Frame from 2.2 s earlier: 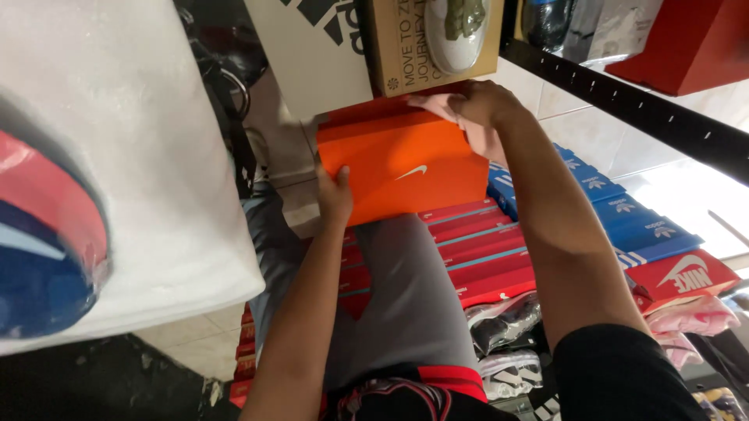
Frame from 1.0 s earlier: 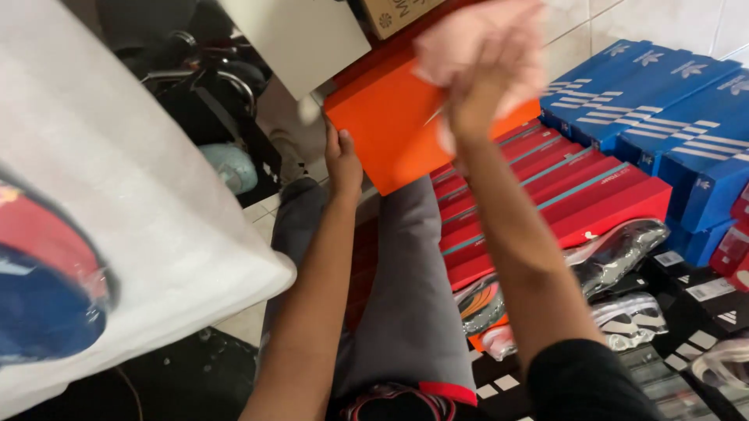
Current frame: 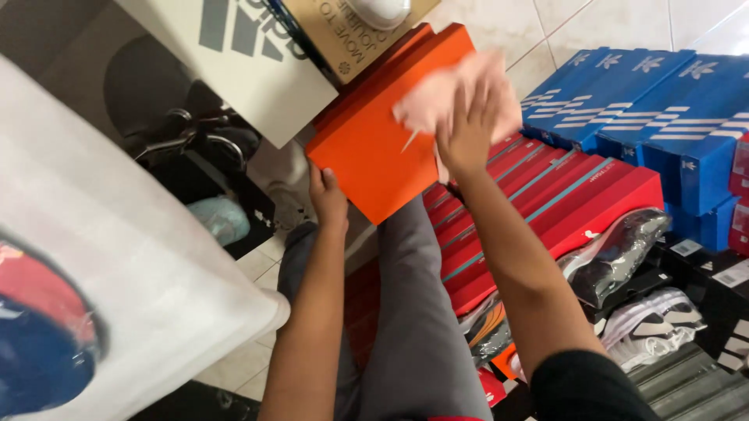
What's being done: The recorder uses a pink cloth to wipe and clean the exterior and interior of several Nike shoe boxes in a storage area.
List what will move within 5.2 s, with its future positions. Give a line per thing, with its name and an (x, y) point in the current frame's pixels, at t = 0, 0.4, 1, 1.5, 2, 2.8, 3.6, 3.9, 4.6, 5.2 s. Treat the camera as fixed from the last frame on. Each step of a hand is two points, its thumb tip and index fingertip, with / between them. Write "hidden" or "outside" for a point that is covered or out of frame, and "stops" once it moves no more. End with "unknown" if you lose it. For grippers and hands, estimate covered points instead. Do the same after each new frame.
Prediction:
pink cloth: (456, 99) (396, 147) (411, 136) (394, 144) (435, 144) (455, 95) (479, 88) (466, 115) (425, 165) (428, 161)
orange Nike shoe box: (392, 131) (401, 118) (403, 122) (404, 121) (421, 129) (407, 144) (400, 145) (407, 140) (403, 141) (400, 135)
left hand: (328, 164)/(312, 152) (324, 163)/(305, 151) (331, 153)/(304, 153) (330, 160)/(305, 158) (376, 146)/(342, 107) (391, 151)/(354, 107) (388, 150)/(347, 110) (398, 146)/(348, 108) (386, 149)/(348, 109) (382, 147)/(346, 108)
right hand: (433, 122)/(453, 88) (393, 167)/(392, 137) (399, 155)/(420, 119) (385, 160)/(393, 125) (412, 165)/(424, 132) (457, 70)/(454, 67) (476, 86)/(464, 64) (467, 111)/(458, 90) (415, 162)/(426, 159) (425, 151)/(430, 156)

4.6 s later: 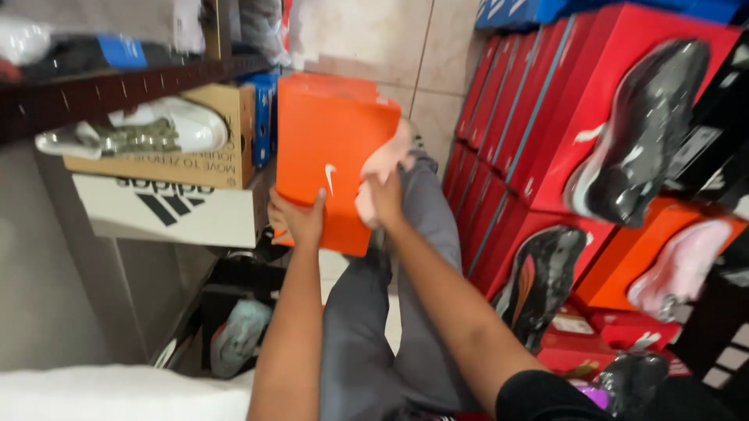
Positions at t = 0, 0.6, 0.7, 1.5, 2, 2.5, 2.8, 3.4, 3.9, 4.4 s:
pink cloth: (384, 166) (383, 161) (369, 218) (365, 246) (379, 208) (408, 224) (332, 211) (308, 257) (294, 262) (264, 251)
orange Nike shoe box: (335, 173) (331, 168) (329, 167) (335, 175) (339, 169) (342, 169) (326, 176) (326, 185) (322, 178) (318, 179)
left hand: (323, 191)/(274, 187) (322, 190)/(273, 186) (321, 188)/(272, 187) (328, 196)/(275, 190) (332, 192)/(280, 189) (315, 194)/(274, 194) (350, 236)/(327, 223) (275, 256)/(284, 237) (251, 258)/(275, 233) (259, 200)/(286, 200)
right hand: (369, 173)/(385, 157) (367, 160)/(388, 151) (357, 213)/(369, 201) (350, 234)/(360, 222) (368, 196)/(385, 188) (394, 232)/(403, 214) (343, 235)/(341, 233) (350, 228)/(341, 166) (349, 227)/(343, 162) (347, 217)/(344, 161)

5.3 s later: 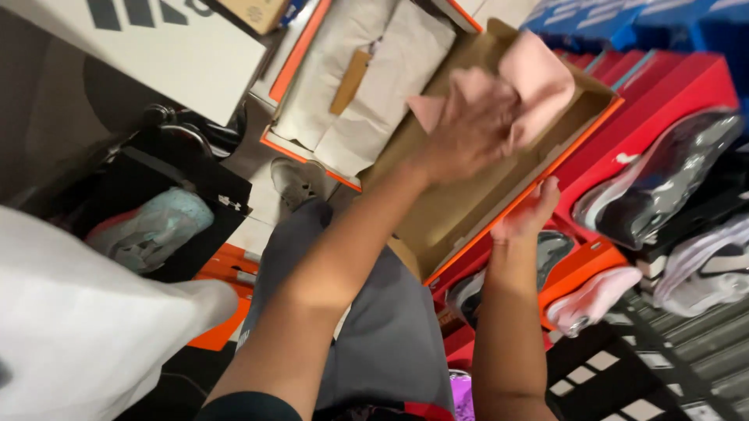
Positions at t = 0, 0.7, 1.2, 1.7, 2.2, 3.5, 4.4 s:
pink cloth: (503, 94) (530, 114) (479, 163) (502, 150) (493, 117) (474, 91) (336, 206)
orange Nike shoe box: (427, 134) (429, 134) (412, 126) (398, 139) (380, 141) (470, 124) (378, 105)
left hand: (513, 142)/(526, 98) (551, 134)/(561, 111) (487, 206)/(509, 180) (510, 186)/(521, 165) (515, 163)/(532, 136) (435, 133)/(447, 116) (309, 162)/(349, 199)
right hand: (543, 180)/(515, 157) (519, 191)/(508, 160) (500, 197)/(490, 166) (489, 201)/(475, 179) (471, 204)/(461, 185) (525, 185)/(539, 149) (435, 68)/(455, 37)

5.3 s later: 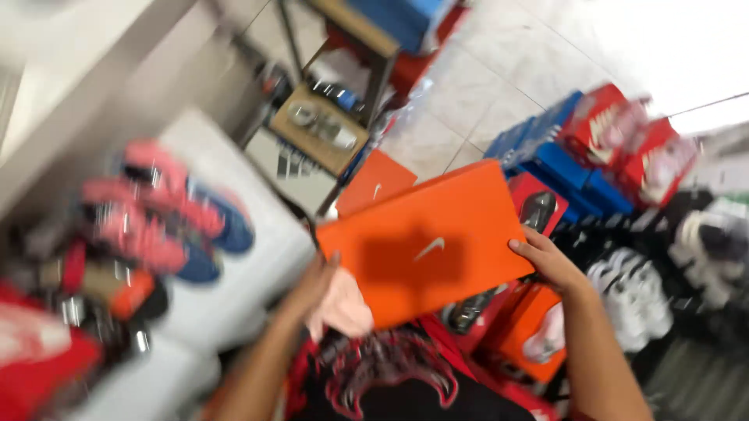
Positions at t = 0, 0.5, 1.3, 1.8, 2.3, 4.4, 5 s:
pink cloth: (341, 304) (316, 356) outside outside outside (271, 414) (356, 308)
orange Nike shoe box: (427, 246) (390, 262) outside outside (248, 416) outside outside
left hand: (344, 247)/(340, 238) (285, 304)/(279, 283) outside outside outside outside/(252, 407) (350, 316)/(350, 290)
right hand: (505, 246)/(502, 231) (485, 227)/(467, 199) outside/(270, 389) outside/(265, 393) (287, 378)/(293, 371) (272, 389)/(264, 381) (341, 339)/(359, 292)

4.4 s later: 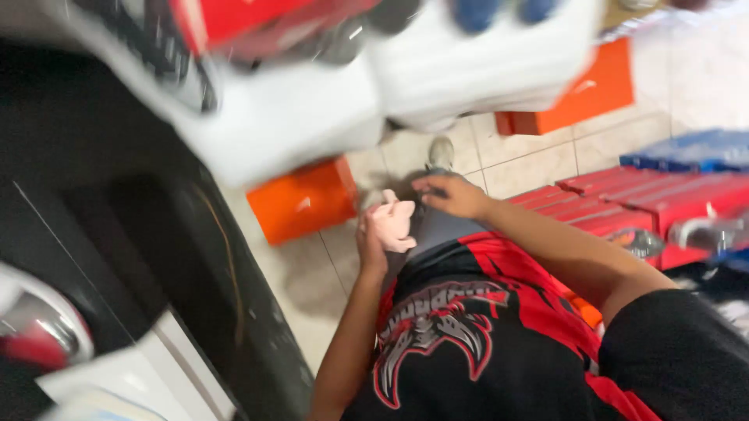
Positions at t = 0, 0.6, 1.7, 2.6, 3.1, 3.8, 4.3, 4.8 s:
pink cloth: (392, 222) (632, 177) (443, 411) (560, 370) (557, 199) (350, 183) (131, 121) (77, 90)
pair of purple sneakers: hidden (486, 343) (486, 343) (542, 290) (477, 122) (221, 144) (72, 36) outside
left hand: (367, 210)/(372, 204) (638, 180)/(627, 154) (510, 336)/(508, 328) (591, 279)/(588, 252) (403, 122)/(363, 52) (112, 222)/(82, 188) outside outside
right hand: (423, 200)/(414, 186) (602, 197)/(642, 162) outside/(437, 412) (564, 369)/(553, 349) (550, 209)/(521, 172) (323, 194)/(325, 160) (99, 128)/(126, 98) (51, 97)/(68, 91)

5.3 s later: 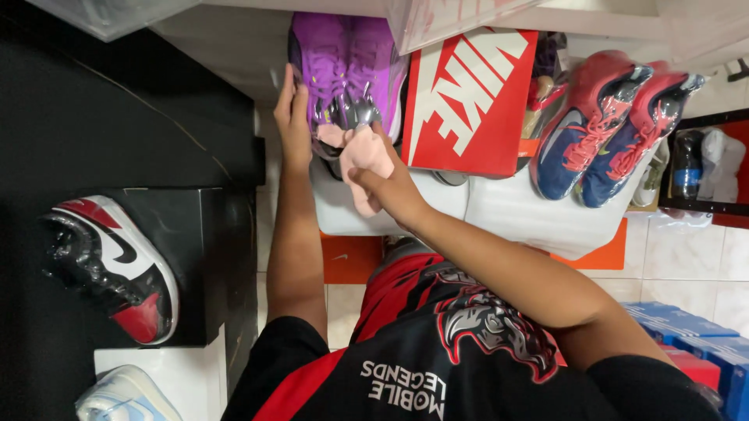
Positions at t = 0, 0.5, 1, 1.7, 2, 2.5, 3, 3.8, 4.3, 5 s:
pink cloth: (363, 161) (366, 152) (488, 165) (735, 374) (570, 316) (521, 255) (525, 279) outside outside outside
orange Nike shoe box: (600, 251) (600, 251) (600, 251) (600, 251) (600, 251) (577, 243) (568, 300) outside outside outside
left hand: (303, 89)/(290, 69) (288, 73)/(285, 55) (439, 193)/(431, 170) (640, 316)/(650, 311) (604, 278)/(612, 275) (584, 240)/(604, 238) unknown
right hand: (353, 170)/(375, 124) (359, 166)/(373, 116) (473, 188)/(496, 140) (741, 360)/(715, 363) (577, 301)/(563, 295) (527, 267)/(521, 257) (530, 290)/(524, 282) outside outside outside

